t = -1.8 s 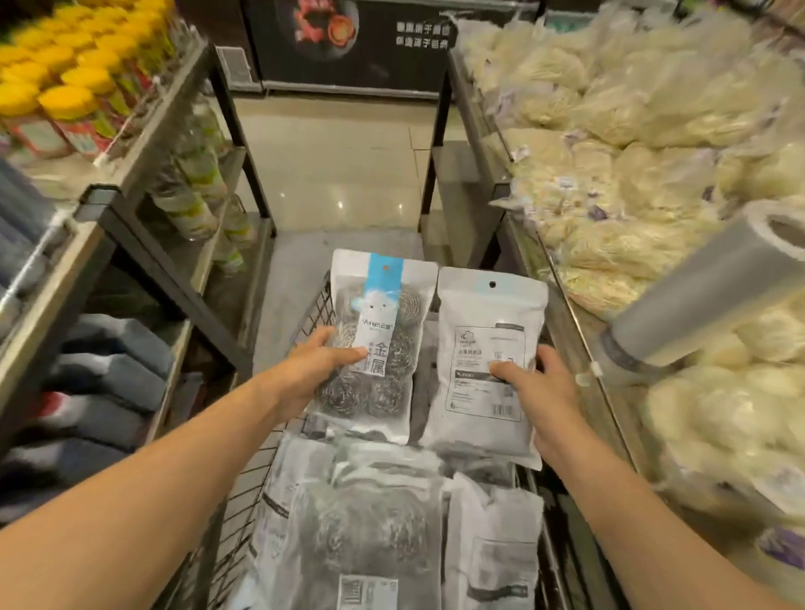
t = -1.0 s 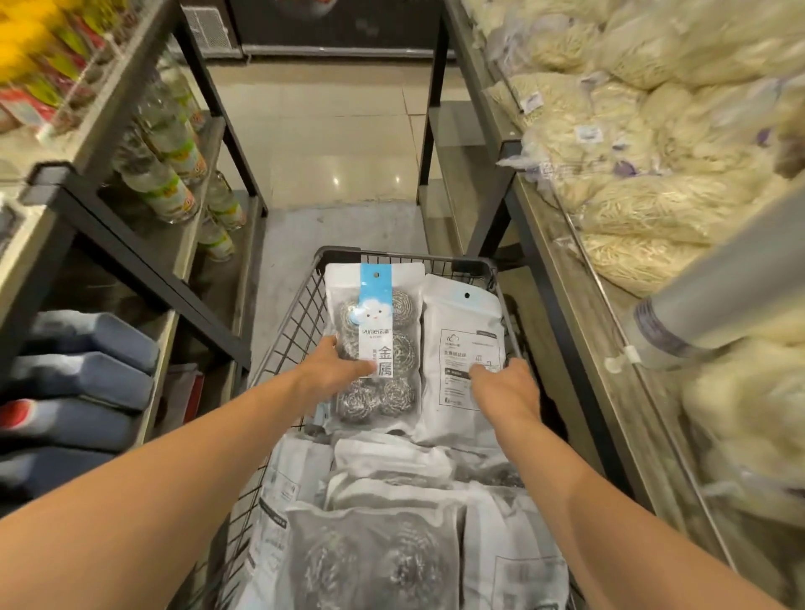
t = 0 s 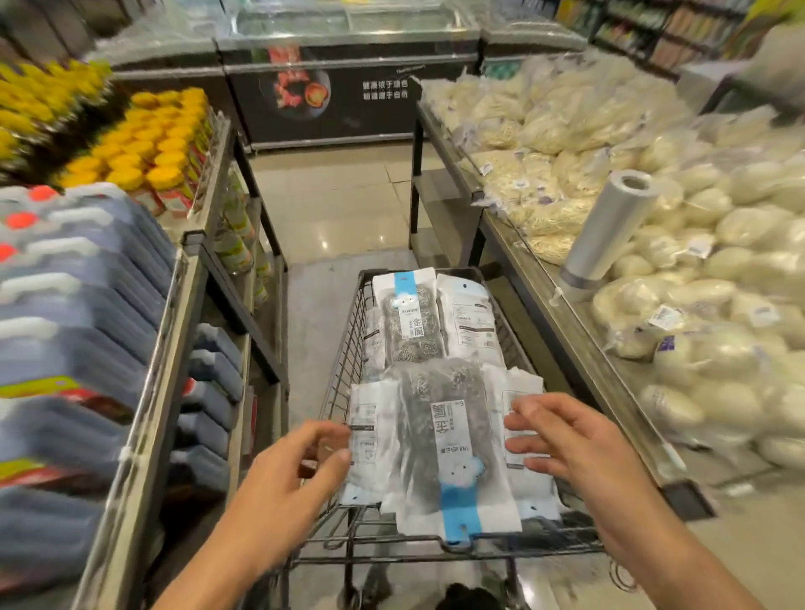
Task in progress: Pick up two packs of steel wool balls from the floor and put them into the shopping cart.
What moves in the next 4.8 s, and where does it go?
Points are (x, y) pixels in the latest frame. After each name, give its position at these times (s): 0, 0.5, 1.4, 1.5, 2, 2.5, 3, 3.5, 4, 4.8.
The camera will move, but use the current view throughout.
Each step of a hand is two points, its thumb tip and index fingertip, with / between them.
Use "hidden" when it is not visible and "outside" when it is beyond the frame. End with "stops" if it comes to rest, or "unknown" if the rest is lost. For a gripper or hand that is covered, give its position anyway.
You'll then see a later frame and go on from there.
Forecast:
left hand: (347, 451)/(353, 436) outside/(268, 608) unknown
right hand: (522, 404)/(510, 408) (480, 468)/(472, 475) unknown

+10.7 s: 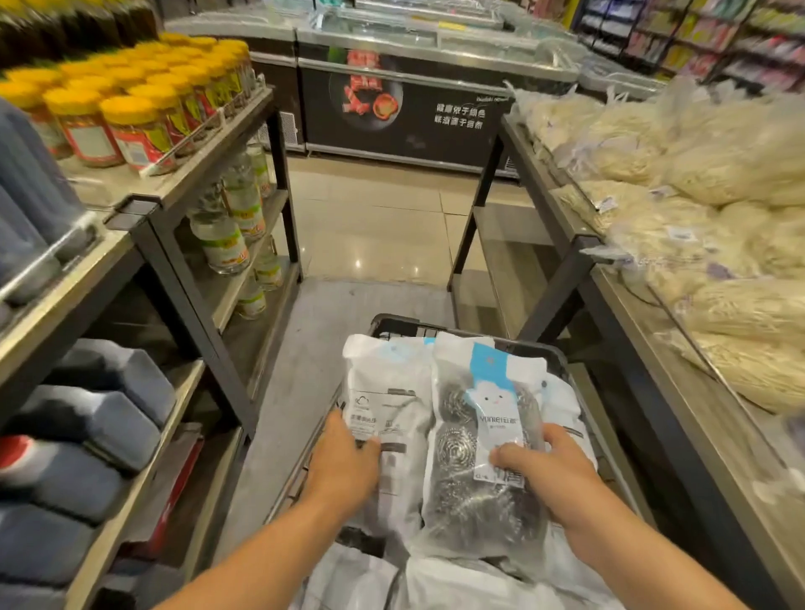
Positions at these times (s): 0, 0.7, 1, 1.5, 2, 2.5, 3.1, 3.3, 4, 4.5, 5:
steel wool pack, white printed back: (386, 428) (379, 430) (366, 439) (354, 451) (354, 451) (354, 451) hidden hidden hidden hidden hidden
steel wool pack, clear front with blue label: (485, 447) (469, 452) (473, 457) (496, 462) (496, 462) (496, 462) hidden hidden hidden hidden hidden
left hand: (372, 437)/(361, 418) (361, 444)/(357, 431) (353, 447)/(342, 423) (266, 540)/(293, 523) unknown
right hand: (495, 471)/(508, 447) (473, 472)/(503, 452) (515, 478)/(555, 443) outside unknown

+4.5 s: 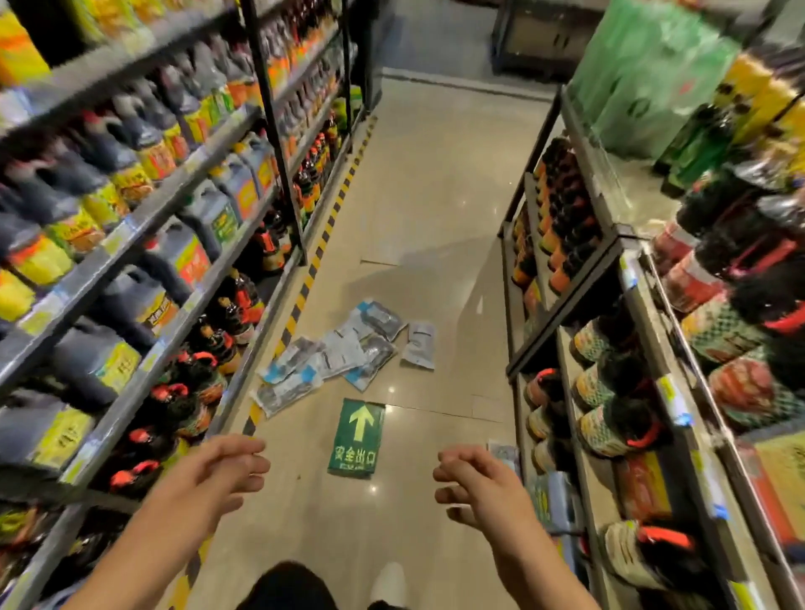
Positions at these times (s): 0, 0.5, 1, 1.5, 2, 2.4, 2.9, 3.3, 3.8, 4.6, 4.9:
steel wool pack, clear front with blue label: (504, 458) (504, 458) (504, 458) (510, 480) (466, 410) (458, 365) (457, 355) (457, 357) (481, 292) (559, 295) (582, 418)
steel wool pack, white printed back: (420, 345) (420, 345) (420, 345) (420, 345) (420, 345) (420, 345) (421, 346) (421, 355) (428, 292) (518, 262) (564, 340)
left hand: (246, 457)/(264, 452) (406, 325)/(412, 328) (453, 390)/(457, 394) (439, 388)/(437, 388) (422, 366)/(421, 362) (413, 335)/(404, 334) (431, 336)/(416, 337) (428, 344)/(420, 343) (442, 270)/(435, 263) (537, 235)/(544, 235) (591, 319)/(619, 325)
right hand: (444, 465)/(437, 465) (485, 406)/(482, 403) (503, 442)/(493, 449) (514, 474)/(504, 466) (465, 402)/(461, 401) (452, 353)/(464, 362) (451, 349)/(465, 349) (454, 350)/(468, 352) (478, 279)/(489, 276) (572, 270)/(603, 284) (605, 373)/(651, 458)

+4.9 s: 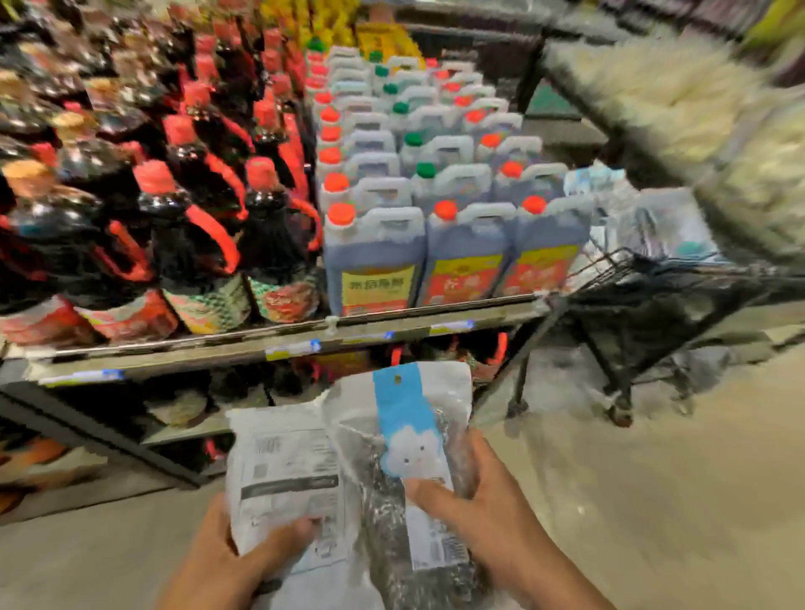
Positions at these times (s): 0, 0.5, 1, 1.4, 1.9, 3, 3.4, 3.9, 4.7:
steel wool pack, clear front with blue label: (413, 484) (611, 337) (723, 253) (783, 208) (757, 188) (689, 213) (657, 218) (643, 227) (635, 229)
steel wool pack, white printed back: (292, 509) (491, 360) (595, 282) (649, 241) (628, 248) (601, 250) hidden hidden hidden

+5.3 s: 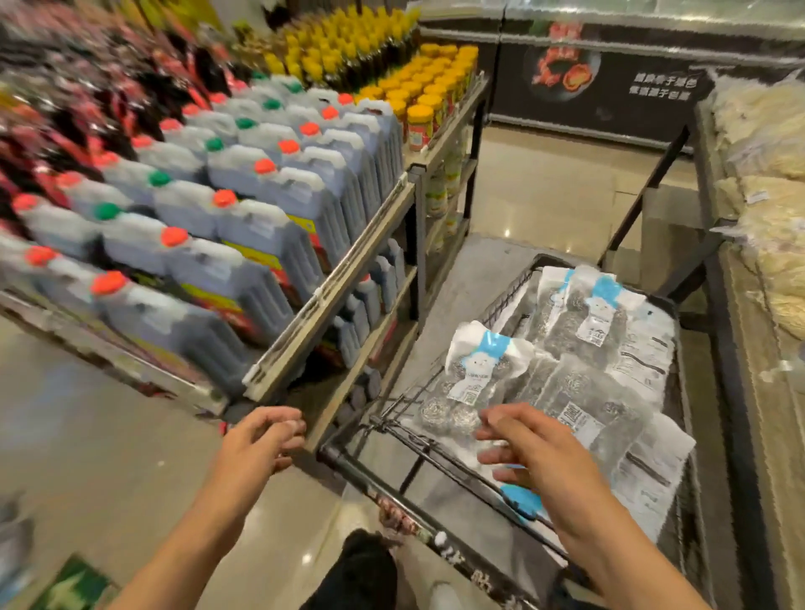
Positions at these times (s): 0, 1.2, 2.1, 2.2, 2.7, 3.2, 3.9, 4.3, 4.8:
steel wool pack, clear front with blue label: hidden outside outside outside outside outside (31, 561) outside outside
left hand: (294, 424)/(304, 418) outside outside outside outside outside outside outside outside
right hand: (490, 414)/(479, 419) outside outside outside outside outside outside outside outside

